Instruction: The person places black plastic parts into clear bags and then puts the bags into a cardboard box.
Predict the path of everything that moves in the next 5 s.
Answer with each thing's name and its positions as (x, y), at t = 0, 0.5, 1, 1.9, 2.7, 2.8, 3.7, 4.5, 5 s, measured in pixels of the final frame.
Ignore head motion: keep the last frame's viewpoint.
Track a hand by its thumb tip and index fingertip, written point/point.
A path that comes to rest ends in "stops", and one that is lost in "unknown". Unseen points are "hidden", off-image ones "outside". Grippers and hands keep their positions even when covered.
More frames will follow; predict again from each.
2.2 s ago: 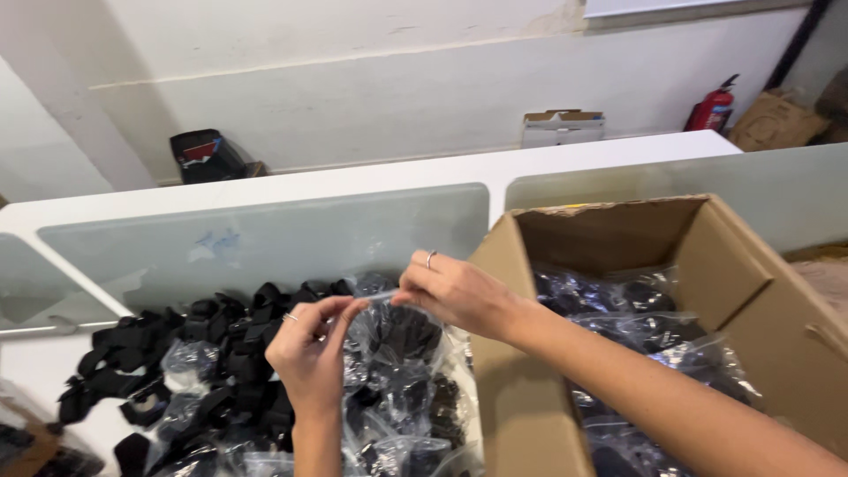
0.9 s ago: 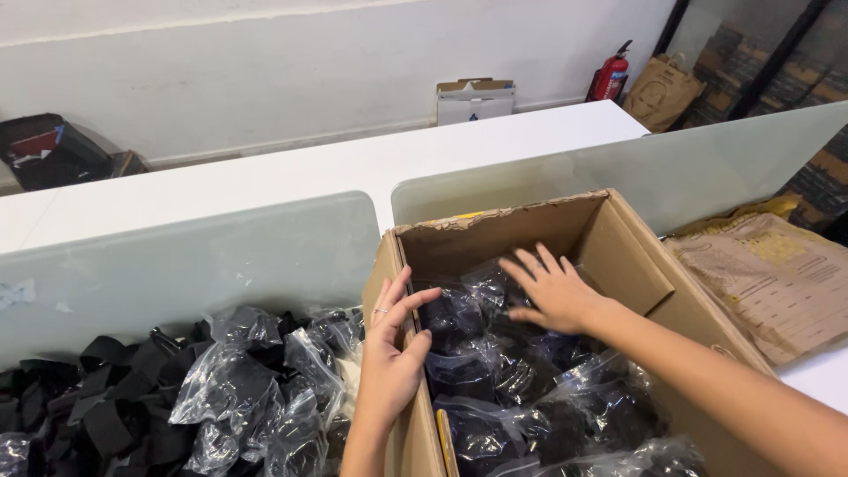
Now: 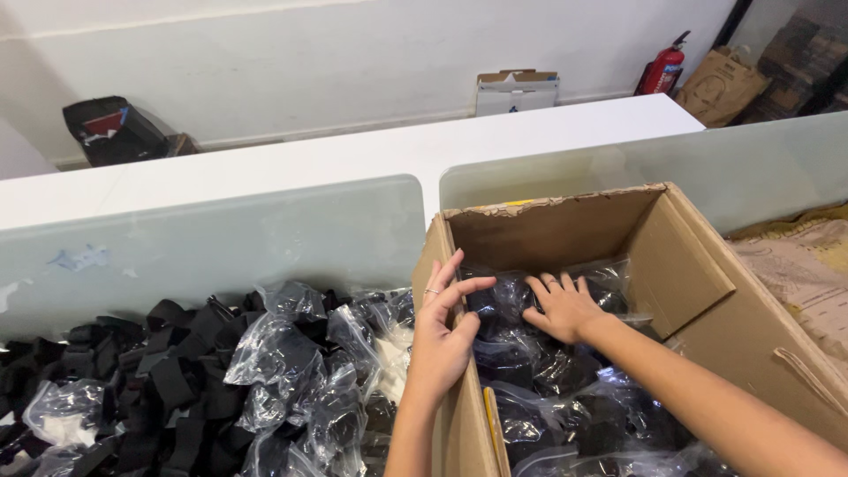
clear zip bag with black part: (523, 295) (552, 300) stops
clear zip bag with black part: (386, 311) (386, 311) (335, 335) (327, 331) (287, 387) (282, 407) (266, 431) (277, 396) (209, 415)
left hand: (467, 321)/(491, 284) (473, 313)/(491, 283) (347, 357)/(357, 342) (360, 335)/(339, 345) (296, 355)/(305, 351) (281, 362)/(289, 357) (264, 379)/(274, 375) (251, 388)/(263, 390) (233, 411)/(260, 391)
right hand: (527, 313)/(532, 276) (494, 329)/(482, 289) (419, 296)/(418, 275) (382, 355)/(359, 324) (294, 371)/(296, 360) (283, 377)/(285, 365) (251, 389)/(260, 368) (305, 355)/(317, 349) (228, 384)/(228, 375)

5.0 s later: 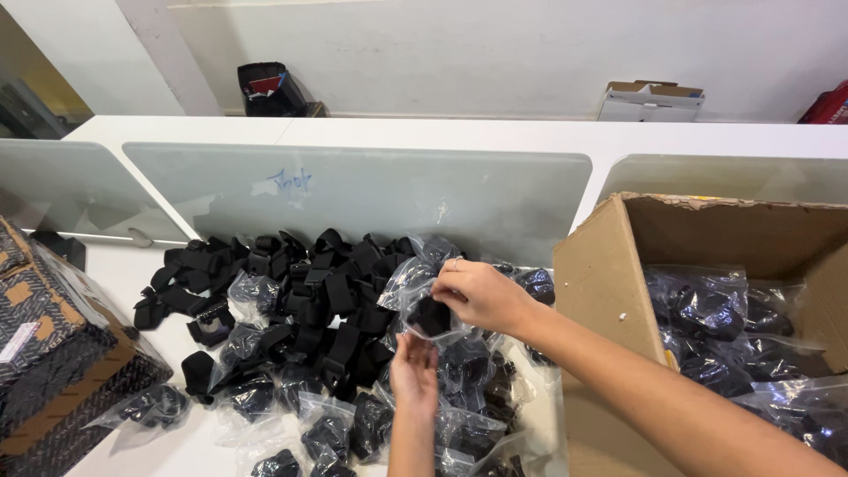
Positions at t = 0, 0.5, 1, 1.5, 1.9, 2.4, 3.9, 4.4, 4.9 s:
clear zip bag with black part: (431, 317) (404, 359) (380, 370) (382, 366) (443, 338) stops
left hand: (395, 334)/(414, 324) (386, 333)/(404, 319) (359, 352)/(380, 342) (340, 350)/(372, 340) (342, 328)/(367, 317) (410, 342)/(400, 332) (392, 330)/(388, 325) (405, 333)/(398, 331) (405, 337)/(399, 335)
right hand: (438, 299)/(437, 291) (425, 341)/(406, 328) (424, 398)/(392, 351) (431, 374)/(435, 364) (436, 316)/(441, 307) (455, 310)/(460, 301) stops

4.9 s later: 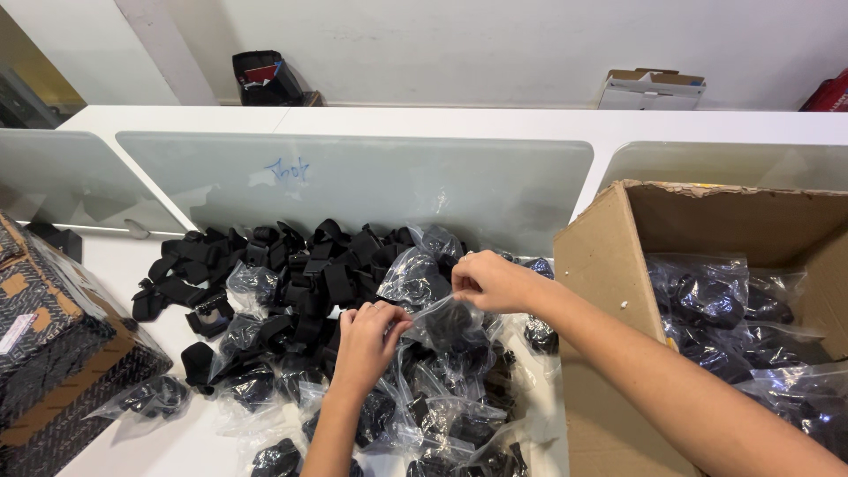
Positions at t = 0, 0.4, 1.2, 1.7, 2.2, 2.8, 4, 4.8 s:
clear zip bag with black part: (445, 325) (438, 330) (440, 330) (436, 338) (434, 339) (446, 317) (831, 271) (801, 300)
left hand: (410, 325)/(404, 322) (411, 322)/(405, 319) (417, 323)/(410, 321) (415, 325)/(410, 322) (423, 323)/(419, 319) (432, 304)/(425, 297) (800, 225)/(744, 239) (737, 279)/(711, 284)
right hand: (458, 300)/(466, 294) (462, 300)/(448, 299) (447, 307)/(449, 302) (450, 320)/(451, 314) (443, 325)/(445, 312) (439, 305)/(442, 291) (844, 241)/outside (795, 315)/(770, 252)

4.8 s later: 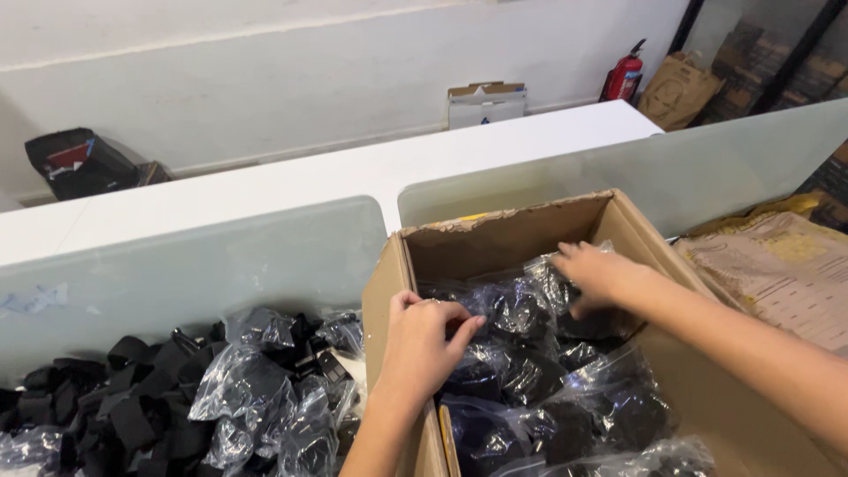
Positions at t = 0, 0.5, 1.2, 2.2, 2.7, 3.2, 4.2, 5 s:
clear zip bag with black part: (583, 298) (566, 287) (557, 290) hidden hidden hidden (461, 371) (461, 371)
left hand: (481, 320)/(467, 327) (478, 316)/(465, 322) (449, 306)/(443, 300) outside outside outside (139, 464)/(132, 443) (164, 446)/(184, 449)
right hand: (581, 314)/(554, 257) (567, 303)/(549, 261) (549, 297)/(540, 257) outside outside outside (174, 454)/(189, 443) (196, 452)/(205, 444)

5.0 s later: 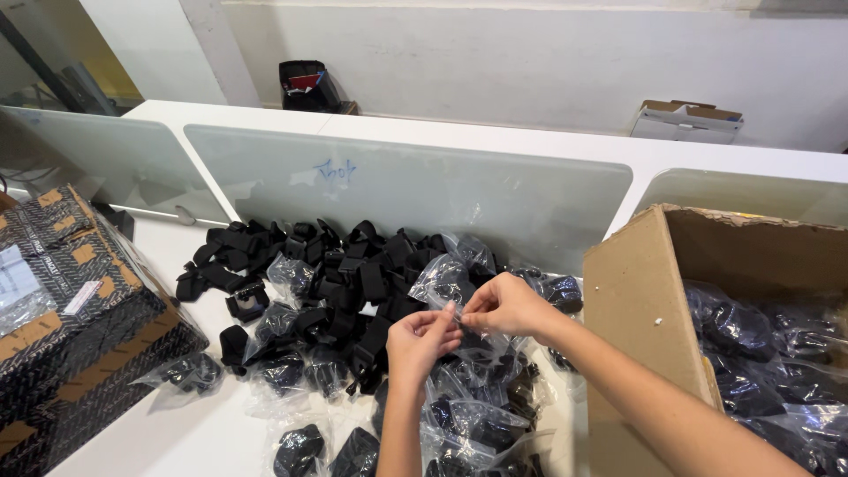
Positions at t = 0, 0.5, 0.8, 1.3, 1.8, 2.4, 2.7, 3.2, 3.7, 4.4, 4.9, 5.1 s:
clear zip bag with black part: (464, 347) (472, 345) (476, 328) (477, 330) (467, 343) (452, 342) (452, 336) (457, 336) (456, 334) (455, 323) stops
left hand: (450, 307)/(451, 317) (449, 316)/(451, 316) (446, 323)/(444, 323) (448, 317)/(443, 302) (442, 324)/(439, 319) (416, 325)/(413, 322) (412, 324)/(406, 321) (407, 338)/(404, 329) (412, 336)/(405, 317) (414, 327)/(414, 315) (412, 321)/(410, 318) (413, 320)/(410, 317)
right hand: (466, 322)/(467, 320) (466, 312)/(474, 316) (486, 284)/(493, 281) (473, 295)/(477, 290) (478, 313)/(478, 303) (489, 340)/(483, 334) (481, 324)/(475, 320) (481, 312)/(485, 308) (487, 307)/(488, 303) (486, 293)/(484, 291) (471, 302)/(473, 293) (469, 301)/(474, 294)

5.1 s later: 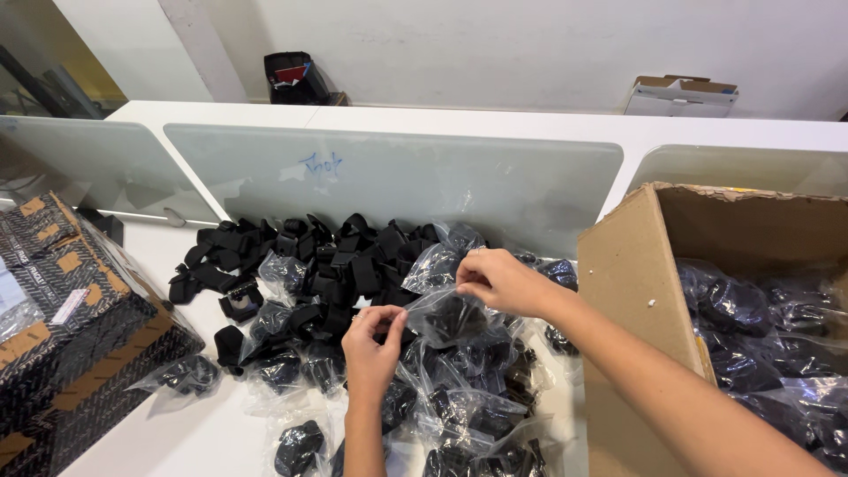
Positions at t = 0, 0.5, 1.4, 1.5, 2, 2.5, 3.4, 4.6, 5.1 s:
clear zip bag with black part: (444, 318) (445, 320) (449, 332) (450, 332) (447, 329) (448, 334) (455, 338) (677, 294) (769, 324)
left hand: (403, 313)/(400, 310) (412, 314)/(409, 314) (430, 323)/(424, 318) (432, 327)/(428, 320) (438, 316)/(429, 308) (433, 314)/(431, 308) (440, 321)/(431, 314) (643, 248)/(634, 238) (735, 270)/(722, 239)
right hand: (459, 291)/(464, 285) (463, 294)/(465, 287) (460, 315)/(461, 307) (457, 319)/(460, 311) (457, 309)/(460, 305) (453, 322)/(452, 308) (466, 313)/(464, 308) (678, 238)/(670, 227) (778, 265)/(768, 271)

